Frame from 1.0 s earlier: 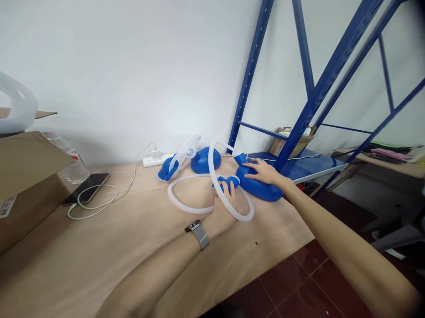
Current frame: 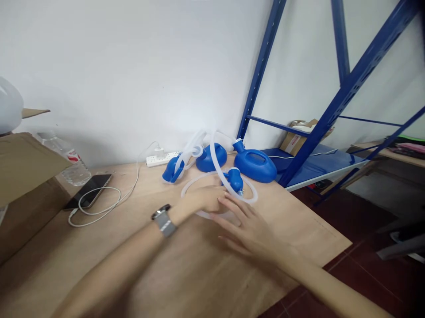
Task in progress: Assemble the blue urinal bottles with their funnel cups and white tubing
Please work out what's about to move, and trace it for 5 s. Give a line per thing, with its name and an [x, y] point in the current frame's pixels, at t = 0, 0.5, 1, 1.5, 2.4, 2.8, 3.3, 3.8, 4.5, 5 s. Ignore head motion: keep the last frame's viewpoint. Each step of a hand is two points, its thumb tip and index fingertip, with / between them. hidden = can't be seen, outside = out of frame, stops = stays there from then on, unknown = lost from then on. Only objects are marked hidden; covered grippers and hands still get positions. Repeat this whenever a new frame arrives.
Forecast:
blue funnel cup with handle: [234, 180] [234, 180] [234, 170] [241, 173] [236, 167] [232, 160] [225, 159] [202, 162] [186, 168] [192, 169]
white corrugated tubing: [218, 177] [217, 180] [219, 177] [226, 180] [227, 174] [225, 166] [217, 164] [203, 166] [189, 173] [195, 167]
blue urinal bottle: [211, 158] [211, 158] [211, 158] [213, 157] [178, 182] [178, 207] [204, 220] [199, 225] [189, 234] [190, 236]
blue funnel cup with handle: [173, 170] [176, 167] [167, 171] [172, 175] [97, 225] [55, 257] hidden hidden hidden hidden
white corrugated tubing: [191, 149] [191, 149] [188, 153] [191, 156] [147, 177] [132, 194] [160, 194] [155, 195] [143, 198] [146, 196]
white plastic ring: hidden hidden hidden hidden [157, 179] [137, 206] [160, 212] [150, 213] [131, 217] [132, 216]
left hand: [230, 203]/[229, 196] [184, 166]/[176, 153] [173, 173]/[167, 158] [207, 153]/[196, 145] [158, 184]/[143, 179] [133, 216]/[125, 205] [154, 222]/[151, 209] [143, 227]/[146, 206] [124, 227]/[133, 207] [123, 228]/[133, 208]
right hand: [221, 235]/[209, 217] [223, 209]/[222, 205] [228, 205]/[226, 201] [237, 212]/[240, 208] [240, 199]/[235, 193] [236, 187]/[232, 184] [219, 186]/[215, 186] [203, 200]/[199, 191] [195, 206]/[189, 204] [193, 196]/[189, 194]

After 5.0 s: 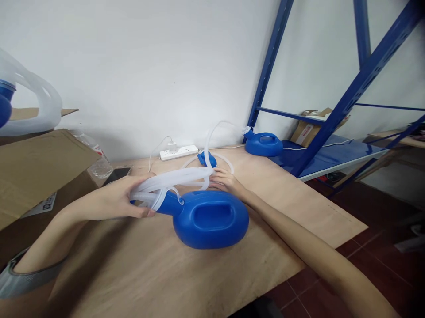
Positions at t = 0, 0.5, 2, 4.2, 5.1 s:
white corrugated tubing: [211, 158] [197, 155] [208, 139] [218, 154] [218, 154]
blue urinal bottle: [210, 219] [207, 220] [209, 218] [229, 206] [230, 207]
blue funnel cup with handle: hidden hidden [100, 222] hidden [144, 223]
white corrugated tubing: [169, 183] [166, 182] [167, 178] [180, 179] [185, 175]
white plastic ring: [160, 200] [159, 201] [164, 196] [196, 198] [196, 198]
left hand: [155, 209]/[159, 193] [156, 210]/[160, 189] [161, 206]/[168, 187] unknown
right hand: [209, 185]/[205, 184] [197, 174]/[191, 177] [220, 156]/[217, 155] [202, 176]/[200, 177] [182, 210]/[195, 191]

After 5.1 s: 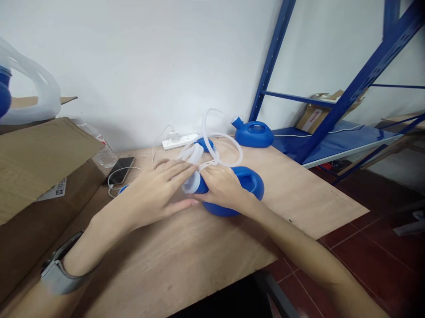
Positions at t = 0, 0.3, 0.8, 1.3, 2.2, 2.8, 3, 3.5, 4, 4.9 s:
blue urinal bottle: [232, 191] [237, 191] [240, 187] stops
white corrugated tubing: [187, 161] [190, 167] [184, 177] [179, 178] [181, 187] stops
white plastic ring: [194, 183] [194, 183] [194, 183] [194, 183] [220, 178] [216, 178] [215, 176] [217, 177] [218, 176] [209, 180]
left hand: [196, 196]/[198, 169] [202, 193]/[207, 169] [200, 193]/[197, 168] [181, 198]/[188, 164] [220, 185]/[212, 191] [214, 182]/[208, 189] [214, 180]/[208, 186] [219, 184]/[206, 189] [223, 183]/[205, 186] [204, 176]/[206, 170]
right hand: [186, 195]/[198, 177] [191, 194]/[203, 180] [203, 191]/[202, 171] [203, 189]/[205, 171] [204, 189]/[205, 172] [203, 188]/[200, 169] [202, 186]/[201, 170] [202, 184]/[203, 170] [202, 186]/[204, 171] [201, 190]/[202, 170]

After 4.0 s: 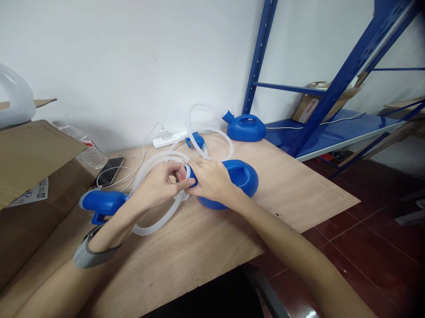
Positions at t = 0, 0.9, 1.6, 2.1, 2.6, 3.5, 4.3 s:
blue urinal bottle: [227, 184] [227, 184] [227, 186] [228, 186] [222, 185] [232, 184] [247, 206]
white plastic ring: [187, 173] [185, 177] [185, 177] [186, 177] [192, 175] [195, 179] [205, 213]
left hand: [200, 180]/[183, 183] [183, 173]/[187, 168] [176, 172]/[182, 173] [180, 170]/[183, 173] [181, 185]/[195, 177] [190, 184]/[191, 185] [208, 226]/[197, 231]
right hand: [186, 183]/[188, 169] [185, 188]/[186, 167] [182, 189]/[186, 166] [182, 188]/[188, 167] [172, 199]/[192, 183] [184, 192]/[193, 174] [204, 208]/[199, 204]

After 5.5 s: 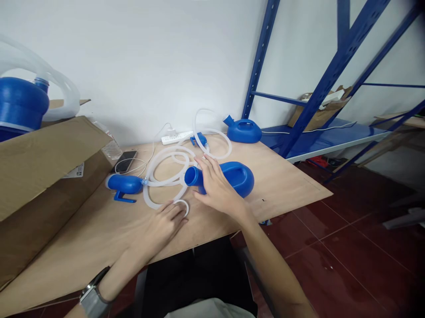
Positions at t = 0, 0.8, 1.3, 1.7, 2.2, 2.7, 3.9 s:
blue urinal bottle: [226, 180] [242, 171] stops
blue funnel cup with handle: [126, 184] [126, 184] [138, 183] [136, 183] [138, 178] [136, 182] [132, 176]
white corrugated tubing: [168, 175] [168, 175] [177, 167] [173, 170] stops
left hand: [185, 218]/[186, 216] [156, 173]/[152, 162] [149, 188]/[138, 174] [153, 190]/[139, 174] [138, 178]/[126, 171] [142, 190]/[123, 170] [132, 175]/[123, 177]
right hand: [197, 188]/[194, 160] [227, 173]/[226, 159] [156, 192]/[154, 176] [155, 177]/[158, 181] [159, 172]/[161, 181] [157, 173]/[164, 186] [155, 172]/[161, 173]

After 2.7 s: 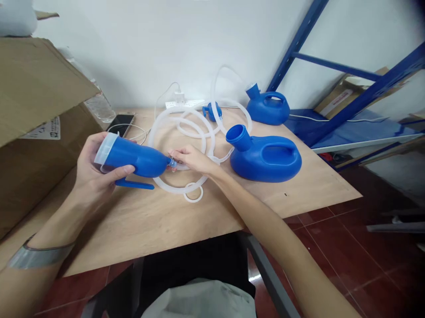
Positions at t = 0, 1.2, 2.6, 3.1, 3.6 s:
blue funnel cup with handle: [135, 157] [128, 148] [137, 152] stops
left hand: [143, 169]/[114, 138] [128, 147]/[116, 148] [134, 150]/[124, 147] [134, 154]/[119, 146] [130, 146]/[120, 146]
right hand: [162, 147]/[170, 165] [160, 146]/[168, 148] [168, 138]/[172, 154] [167, 141]/[171, 157] [175, 138]/[175, 145]

